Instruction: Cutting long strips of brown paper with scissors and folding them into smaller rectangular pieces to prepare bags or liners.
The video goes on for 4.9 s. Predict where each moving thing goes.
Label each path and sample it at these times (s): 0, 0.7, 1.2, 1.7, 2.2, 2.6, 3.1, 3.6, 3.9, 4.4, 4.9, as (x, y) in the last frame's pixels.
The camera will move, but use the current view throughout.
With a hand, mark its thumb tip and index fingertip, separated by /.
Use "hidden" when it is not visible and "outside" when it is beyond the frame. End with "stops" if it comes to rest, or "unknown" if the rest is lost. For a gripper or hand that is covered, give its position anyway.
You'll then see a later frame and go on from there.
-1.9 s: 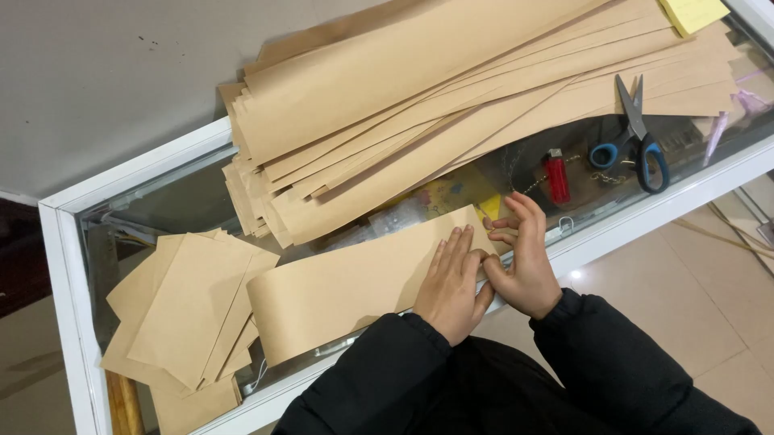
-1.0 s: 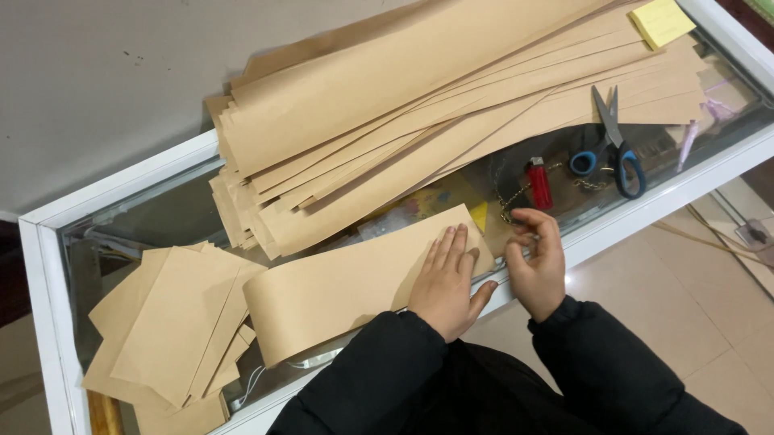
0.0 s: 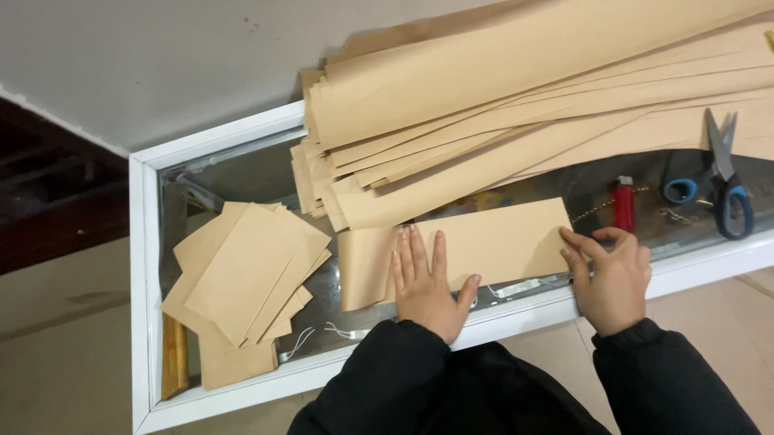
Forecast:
long brown paper strip: (457, 250) (448, 263) (445, 258) (472, 241) (493, 238) (498, 236) (500, 235) (500, 237) (494, 237) (495, 238) (489, 242)
left hand: (475, 273)/(437, 230) (424, 288)/(395, 250) (414, 300)/(374, 259) (447, 280)/(407, 231) (474, 274)/(434, 218) (429, 264)/(432, 230) (431, 267)/(436, 231) stops
right hand: (568, 252)/(566, 234) (570, 252)/(564, 234) (570, 251)/(566, 233) (601, 231)/(596, 217) (631, 222)/(623, 210) (628, 226)/(621, 213) (633, 220)/(623, 209) (637, 223)/(625, 212) (630, 228)/(627, 215) (432, 277)/(434, 239) (563, 213)/(602, 178)

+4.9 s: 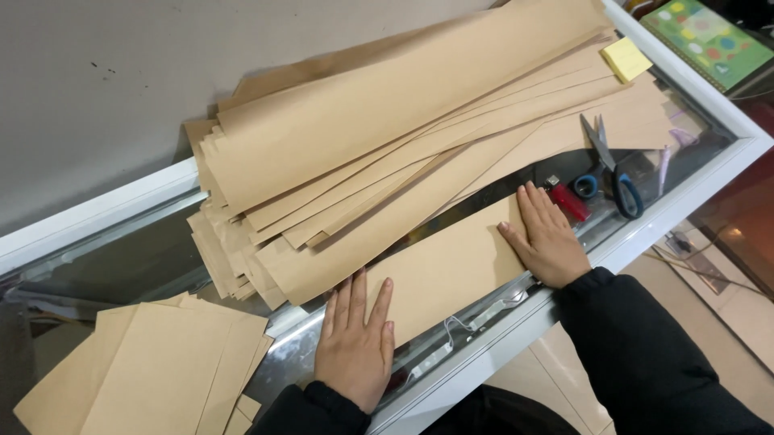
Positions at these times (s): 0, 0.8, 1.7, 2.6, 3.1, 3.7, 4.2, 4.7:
red lighter: (566, 199) (566, 199) (570, 197) (570, 191) (411, 319) (382, 348) (374, 320) (368, 329)
left hand: (391, 323)/(389, 278) (389, 345)/(374, 282) (398, 358)/(371, 288) (400, 362)/(374, 293) (402, 363)/(373, 290) (402, 363)/(372, 289) (397, 365)/(369, 295) (381, 341)/(358, 282)
right hand: (501, 225)/(522, 185) (490, 251)/(488, 227) (573, 201)/(570, 190) (555, 199)/(571, 182) (413, 335)/(413, 311) (384, 352)/(368, 345) (370, 328)/(360, 322) (364, 341)/(357, 335)

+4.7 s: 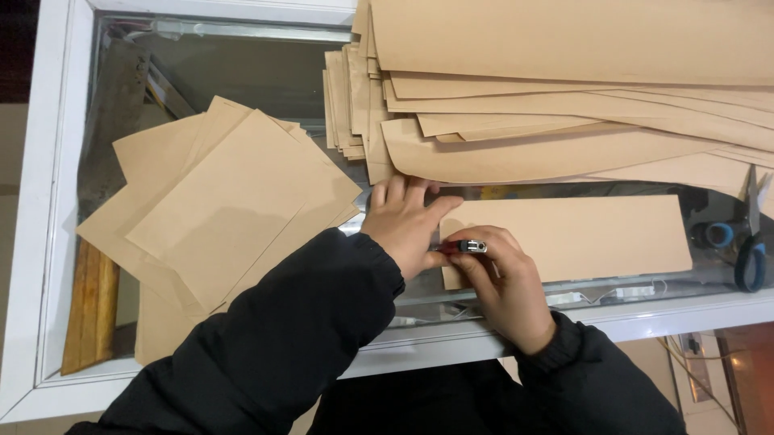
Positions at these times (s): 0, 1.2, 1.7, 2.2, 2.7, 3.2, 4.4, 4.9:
red lighter: (460, 247) (458, 193) (466, 205) (480, 239) (464, 254) (467, 275) (466, 257) (461, 223)
left hand: (449, 266)/(456, 202) (448, 269)/(436, 187) (446, 267)/(437, 182) (444, 276)/(452, 210) (437, 294)/(456, 206) (435, 298)/(455, 206) (446, 297)/(455, 207) (448, 292)/(452, 202)
right hand: (452, 254)/(449, 245) (445, 204)/(453, 197) (458, 206)/(453, 193) (467, 249)/(469, 242) (452, 257)/(450, 253) (456, 276)/(449, 270) (448, 271)/(452, 265) (448, 231)/(444, 224)

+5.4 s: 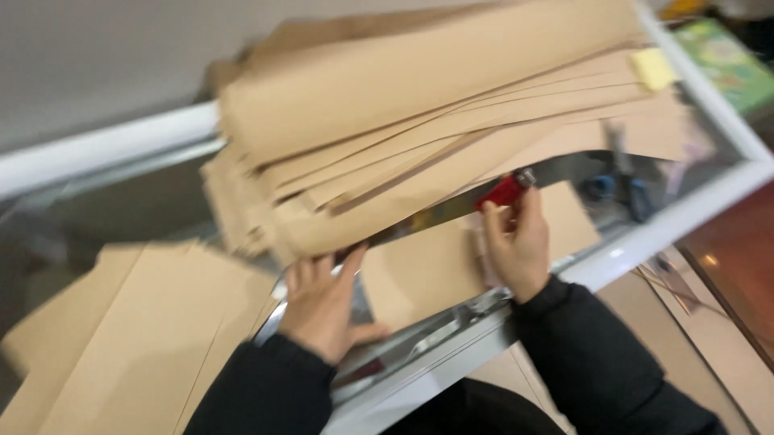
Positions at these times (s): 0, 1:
red lighter: (505, 191) (609, 175)
left hand: (392, 332)/(360, 246) (376, 329)/(343, 243)
right hand: (490, 205)/(500, 193) (608, 182)/(623, 193)

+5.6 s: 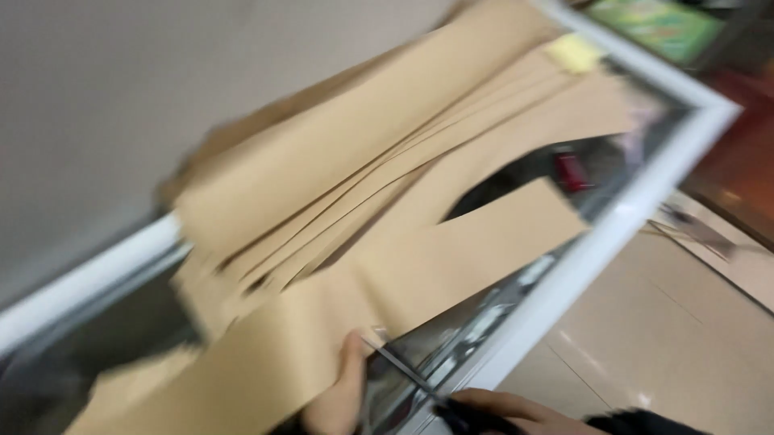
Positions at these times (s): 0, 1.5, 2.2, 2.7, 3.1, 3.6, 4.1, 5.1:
long brown paper strip: (333, 312) (305, 303) (313, 302) (312, 301) (310, 301) (306, 301) stops
black and blue scissors: (433, 394) (397, 348) (396, 348) (397, 347) (397, 343) (391, 346) (395, 347) (399, 347)
left hand: (360, 331)/(327, 311) (353, 315)/(357, 300) (320, 313)/(316, 312) (309, 312)/(315, 298) (316, 316)/(308, 313) (298, 309)/(301, 304) (302, 312)/(313, 288) (338, 310)/(352, 290)
right hand: (496, 422)/(457, 399) (430, 381)/(399, 358) (430, 380)/(398, 363) (432, 380)/(405, 362) (431, 376)/(406, 362) (415, 379)/(397, 371) (417, 384)/(400, 371) (417, 387)/(401, 370)

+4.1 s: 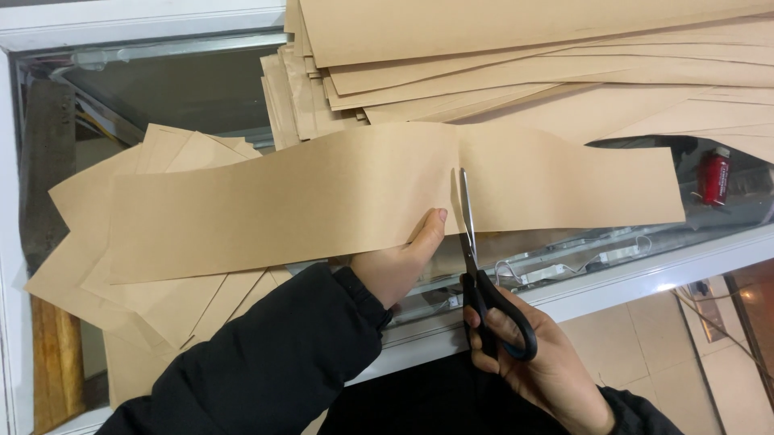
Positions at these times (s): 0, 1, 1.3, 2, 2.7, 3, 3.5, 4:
long brown paper strip: (389, 188) (390, 188) (390, 188) (394, 189) (394, 188) (394, 187) (389, 189) (365, 193)
black and blue scissors: (473, 268) (475, 270) (474, 270) (478, 232) stops
left hand: (382, 199)/(403, 178) (432, 209)/(444, 196) (427, 205)/(442, 196) (445, 214)/(440, 196) (446, 217)/(440, 216) (444, 215)/(442, 215) (441, 217)/(439, 203) (440, 216)/(441, 215)
right hand: (491, 311)/(465, 294) (486, 314)/(466, 292) (485, 315)/(466, 292) (495, 275)/(469, 267) (488, 267)/(469, 258) (487, 268)/(470, 257) (484, 269)/(464, 258) (495, 268)/(474, 268)

